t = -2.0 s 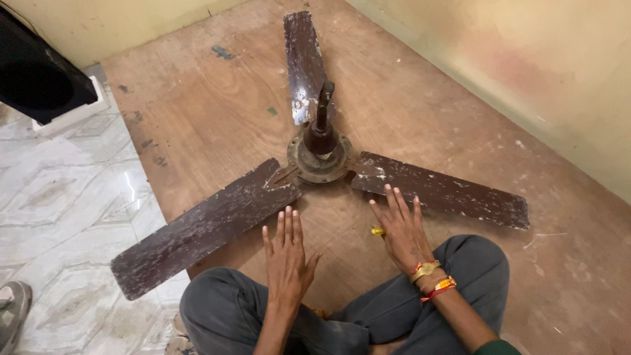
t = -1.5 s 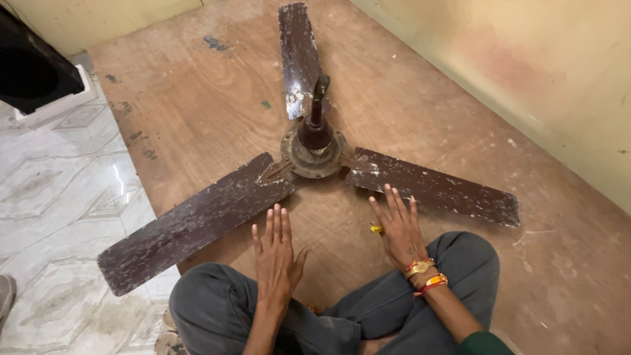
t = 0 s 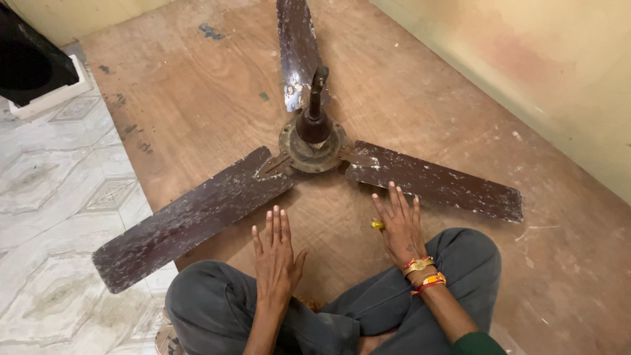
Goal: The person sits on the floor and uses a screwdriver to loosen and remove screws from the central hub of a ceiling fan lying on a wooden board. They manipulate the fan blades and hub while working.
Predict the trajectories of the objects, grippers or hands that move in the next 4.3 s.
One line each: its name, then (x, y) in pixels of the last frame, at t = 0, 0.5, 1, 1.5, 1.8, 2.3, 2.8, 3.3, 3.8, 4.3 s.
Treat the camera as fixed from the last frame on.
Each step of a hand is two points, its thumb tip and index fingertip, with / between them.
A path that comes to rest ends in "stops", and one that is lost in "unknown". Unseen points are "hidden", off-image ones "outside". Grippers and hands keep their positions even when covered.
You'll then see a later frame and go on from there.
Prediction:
brown three-blade ceiling fan: (314, 142) (314, 142) (314, 142) (314, 149) (316, 149) (324, 160) stops
small yellow screwdriver: (378, 225) (379, 223) (395, 203) (430, 207) (436, 205) (442, 218) (445, 221) (393, 222) (321, 211) (352, 245)
left hand: (308, 248)/(282, 212) (306, 244)/(282, 208) (255, 223)/(242, 220) (219, 226)/(224, 230) (222, 232)/(223, 235) (233, 235)/(234, 245) (236, 238)/(237, 250) (290, 236)/(281, 228) (306, 236)/(291, 214) (320, 250)/(331, 218)
right hand: (384, 229)/(373, 194) (387, 223)/(374, 197) (382, 195)/(379, 211) (419, 191)/(417, 200) (422, 192)/(419, 200) (401, 211)/(408, 215) (417, 199)/(416, 207) (382, 218)/(394, 203) (330, 219)/(321, 189) (369, 243)/(346, 211)

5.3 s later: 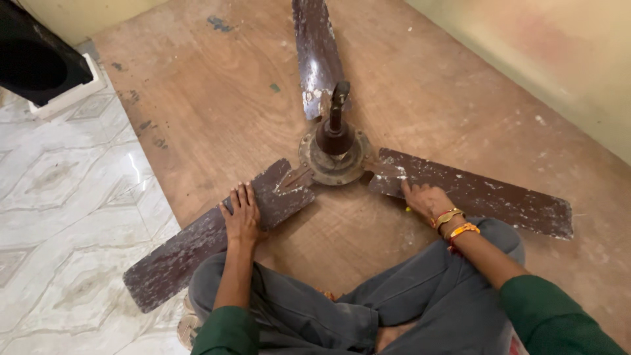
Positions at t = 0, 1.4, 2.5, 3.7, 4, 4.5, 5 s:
brown three-blade ceiling fan: (335, 153) (336, 166) (338, 168) (332, 169) stops
small yellow screwdriver: (408, 209) (405, 198) (400, 170) (375, 174) (376, 176) (371, 175) (368, 174)
left hand: (274, 235)/(246, 180) (269, 227)/(249, 200) (270, 215)/(257, 187) (308, 232)/(292, 200) (309, 230)/(292, 200) (290, 229)/(271, 191) (291, 236)/(262, 193)
right hand: (414, 198)/(408, 180) (408, 210)/(407, 196) (405, 166)/(412, 161) (373, 169)/(389, 170) (372, 169)/(390, 170) (364, 171)/(383, 170) (362, 170)/(375, 167)

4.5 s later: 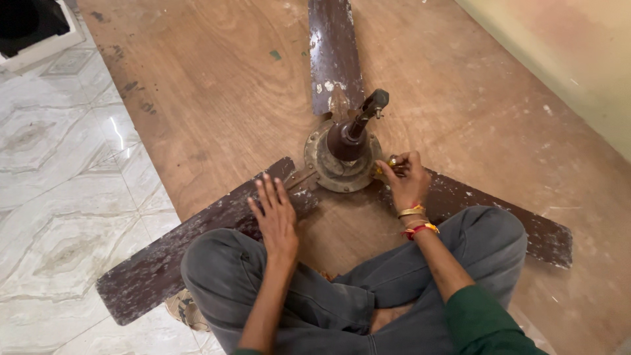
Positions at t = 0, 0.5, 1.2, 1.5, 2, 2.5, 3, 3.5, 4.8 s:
small yellow screwdriver: (386, 166) (384, 165) (374, 165) (375, 162) (379, 166) (380, 161) (383, 160) (380, 166) (395, 153)
right hand: (379, 161)/(401, 161) (378, 160)/(392, 158) (368, 163)/(371, 150) (376, 160)/(378, 145) (383, 163)/(383, 150) (373, 161)/(375, 148) (378, 163)/(383, 147) (378, 158)/(380, 150) (402, 149)/(406, 141)

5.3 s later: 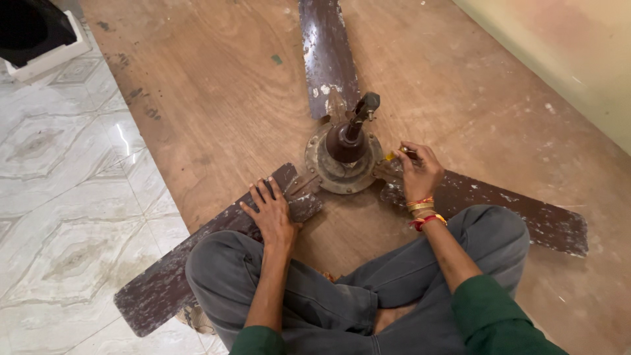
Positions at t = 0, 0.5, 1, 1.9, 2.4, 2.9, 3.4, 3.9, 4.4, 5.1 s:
right hand: (399, 149)/(404, 142) (399, 150)/(404, 143) (397, 152)/(394, 143) (400, 139)/(386, 148) (397, 141)/(391, 156) (399, 141)/(394, 153) (378, 153)/(382, 162) (396, 149)/(405, 156) (400, 157)/(393, 154) (379, 165)/(387, 151)

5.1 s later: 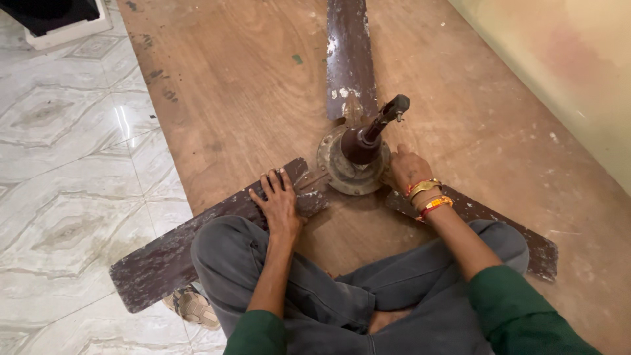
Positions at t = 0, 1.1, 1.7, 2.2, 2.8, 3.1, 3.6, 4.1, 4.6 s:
small yellow screwdriver: hidden hidden hidden hidden (401, 183) (387, 178) stops
right hand: (385, 174)/(395, 162) (389, 174)/(396, 165) (388, 177)/(392, 170) (386, 175)/(396, 170) (385, 181)/(394, 182) (379, 179)/(390, 178) stops

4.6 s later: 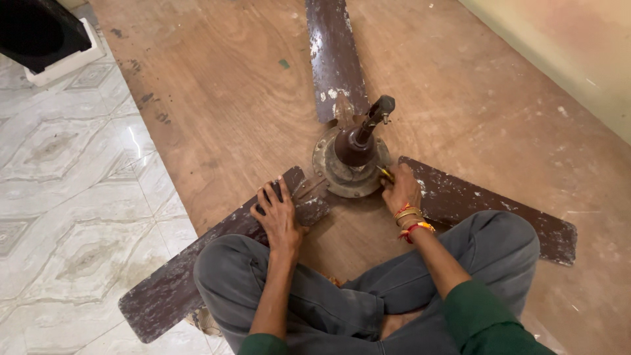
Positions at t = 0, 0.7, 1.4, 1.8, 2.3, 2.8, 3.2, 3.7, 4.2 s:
small yellow screwdriver: (386, 174) (386, 175) (382, 175) (374, 179) (382, 180) (369, 223) (399, 169) (385, 166) (388, 166)
right hand: (382, 179)/(389, 172) (379, 176)/(392, 173) (381, 181)/(386, 173) (389, 189)/(383, 178) (380, 181)/(389, 177) (362, 233)/(368, 221) (386, 170)/(399, 165) (389, 171)/(388, 168) (386, 170)/(390, 169)

